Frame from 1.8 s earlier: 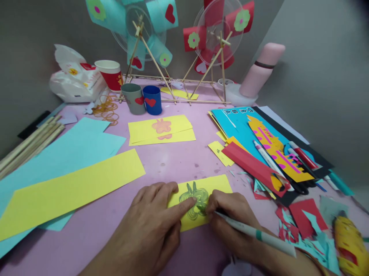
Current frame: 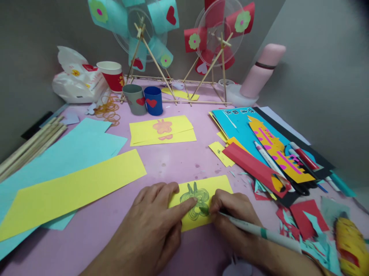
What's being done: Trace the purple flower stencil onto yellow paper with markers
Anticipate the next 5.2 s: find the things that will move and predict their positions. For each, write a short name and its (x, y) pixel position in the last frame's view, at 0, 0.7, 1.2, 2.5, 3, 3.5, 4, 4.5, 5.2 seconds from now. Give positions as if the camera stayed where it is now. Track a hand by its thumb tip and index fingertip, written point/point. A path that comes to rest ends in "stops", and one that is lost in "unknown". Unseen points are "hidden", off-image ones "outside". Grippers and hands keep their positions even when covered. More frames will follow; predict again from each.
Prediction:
right hand: (216, 214)/(220, 224) (213, 221)/(217, 228) (216, 222)/(218, 228) (216, 216)/(221, 223) stops

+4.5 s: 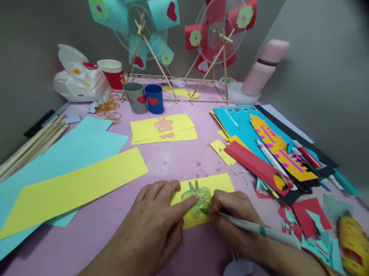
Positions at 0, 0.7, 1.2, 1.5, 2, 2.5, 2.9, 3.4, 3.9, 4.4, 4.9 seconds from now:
white marker with green tip: (252, 227) (253, 226) (255, 227) (251, 227) (252, 226) (255, 200) (254, 194) (242, 197) (238, 204) (234, 204) (230, 212)
left hand: (174, 214)/(201, 202) (174, 214)/(201, 203) (174, 215)/(201, 202) (173, 216)/(200, 203) (174, 215)/(201, 203) (174, 218)/(192, 192) (169, 218)/(182, 190) (172, 221)/(184, 200) (171, 220)/(183, 204) stops
right hand: (219, 216)/(224, 225) (220, 215)/(224, 222) (220, 215)/(224, 224) (219, 217)/(222, 224) (218, 214)/(223, 222) (222, 195)/(227, 196) (225, 187)/(230, 190) (213, 183)/(216, 191) (210, 186)/(218, 206) (208, 186)/(215, 205) (198, 199)/(206, 208)

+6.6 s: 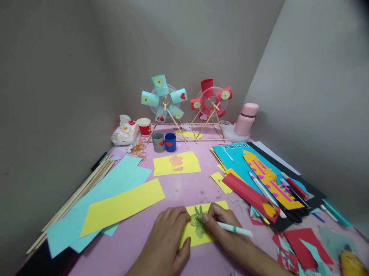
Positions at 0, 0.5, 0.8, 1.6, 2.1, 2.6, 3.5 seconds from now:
white marker with green tip: (225, 226) (223, 227) (222, 228) (235, 226) (238, 215) (234, 217) (225, 224)
right hand: (202, 214)/(211, 228) (200, 216)/(208, 229) (199, 218)/(208, 231) (210, 212)/(219, 231) (219, 199)/(225, 219) (215, 202)/(224, 219) (202, 209)/(211, 225)

